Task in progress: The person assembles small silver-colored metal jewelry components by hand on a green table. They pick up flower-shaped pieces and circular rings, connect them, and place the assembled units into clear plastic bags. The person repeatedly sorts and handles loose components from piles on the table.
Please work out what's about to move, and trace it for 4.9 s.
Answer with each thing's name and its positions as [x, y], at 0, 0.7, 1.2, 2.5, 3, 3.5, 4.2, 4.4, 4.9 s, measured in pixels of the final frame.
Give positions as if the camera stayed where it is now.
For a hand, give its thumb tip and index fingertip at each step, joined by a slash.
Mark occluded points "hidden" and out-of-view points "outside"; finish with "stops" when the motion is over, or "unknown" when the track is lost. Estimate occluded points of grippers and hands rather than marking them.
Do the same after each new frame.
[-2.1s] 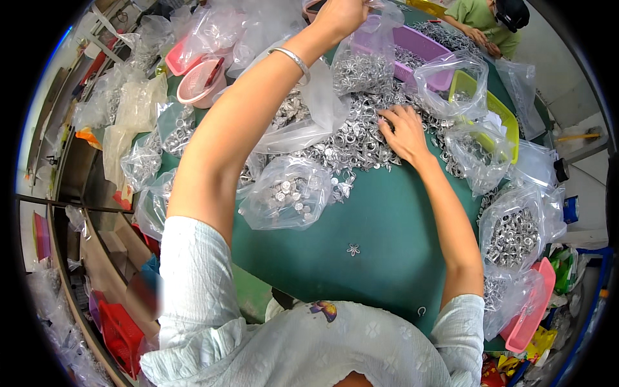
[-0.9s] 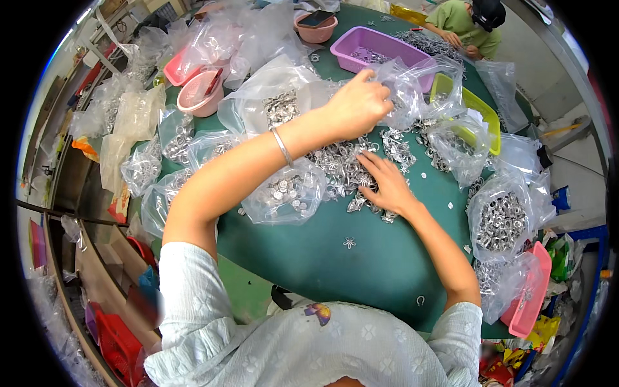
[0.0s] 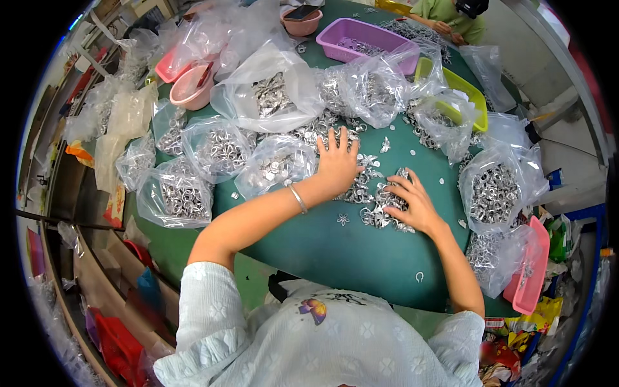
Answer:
clear plastic bag of silver pieces: [375, 92] [375, 92] [371, 93] [361, 70] stops
pile of loose silver jewelry pieces: [389, 203] [415, 203] [408, 201] [423, 209] stops
handful of silver rings: hidden hidden hidden hidden hidden hidden [347, 220] [327, 228] [314, 240]
left hand: [363, 170]/[355, 146] [370, 192]/[368, 172] [360, 82]/[337, 71] [367, 188]/[378, 168] [348, 222]/[359, 215] [332, 190]/[348, 173] [346, 226]/[345, 218] [329, 236]/[329, 214] [323, 244]/[328, 230]
right hand: [388, 211]/[390, 192] [402, 221]/[411, 197] [381, 97]/[384, 102] [369, 214]/[372, 184] [416, 203]/[418, 190] [362, 181]/[360, 165] [375, 221]/[377, 207] [385, 214]/[385, 205] [385, 201]/[387, 186]

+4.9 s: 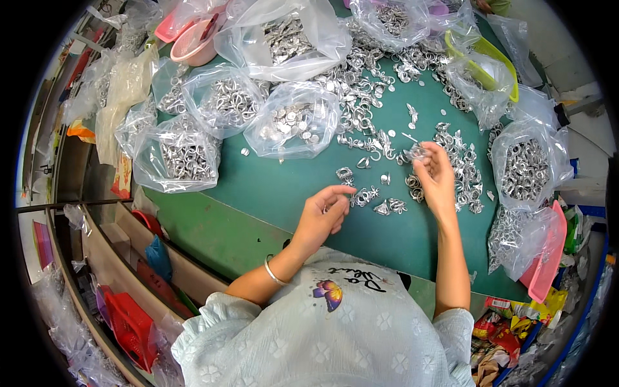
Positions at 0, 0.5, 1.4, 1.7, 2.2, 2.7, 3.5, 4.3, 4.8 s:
handful of silver rings: [335, 202] [334, 173] [357, 227] [359, 235] [353, 238] [354, 238] [363, 237] [367, 236] [371, 236]
left hand: [344, 207]/[350, 191] [337, 174]/[337, 166] [357, 200]/[376, 207] [369, 216]/[385, 215] [365, 221]/[374, 220] [365, 216]/[375, 216] [370, 209]/[382, 223] [373, 212]/[388, 221] [377, 213]/[389, 219]
right hand: [415, 161]/[417, 145] [387, 212]/[395, 197] [366, 224]/[371, 209] [377, 131]/[382, 125] [374, 134]/[377, 124] [417, 151]/[409, 143] [408, 141]/[407, 139] [440, 144]/[445, 138] [461, 178]/[462, 174]

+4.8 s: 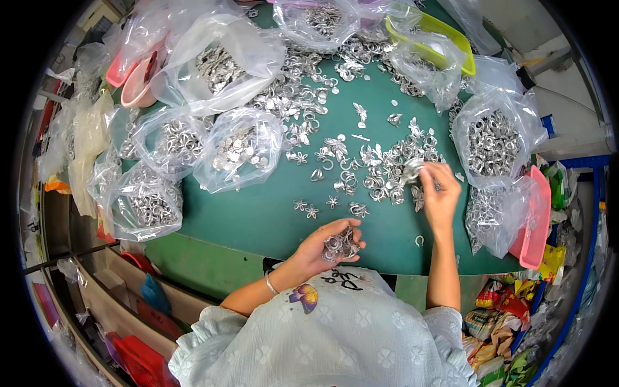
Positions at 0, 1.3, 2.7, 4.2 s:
handful of silver rings: [340, 245] [366, 251] hidden hidden
left hand: [342, 221]/[356, 224] [375, 230]/[384, 233] [456, 162]/[453, 163] [420, 230]/[428, 202]
right hand: [424, 169]/[424, 165] [429, 184]/[428, 178] [462, 205]/[472, 194] [432, 220]/[438, 205]

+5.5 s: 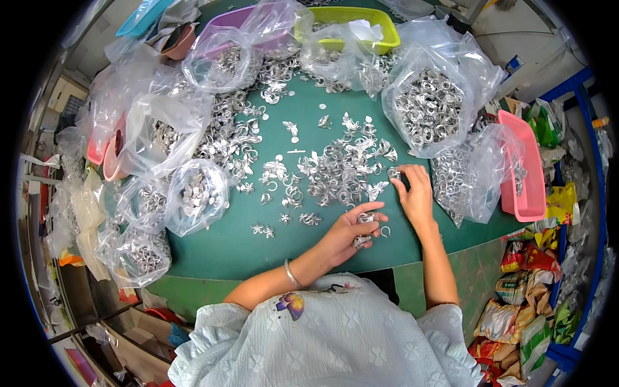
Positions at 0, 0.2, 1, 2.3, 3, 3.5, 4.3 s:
small bunch of tangled silver rings: [364, 228] [360, 224] [359, 231] [342, 231] [339, 233] [345, 235] [331, 234]
left hand: [376, 225]/[380, 203] [374, 229]/[369, 190] [367, 233]/[363, 182] [346, 214]/[354, 218] [344, 216]/[352, 222] [348, 218]/[352, 231] [331, 216]/[342, 220]
right hand: [402, 176]/[402, 172] [405, 179]/[407, 171] [363, 220]/[362, 215] [369, 229]/[364, 222] [362, 233]/[362, 226] [370, 228]/[372, 230] [387, 213]/[392, 206]

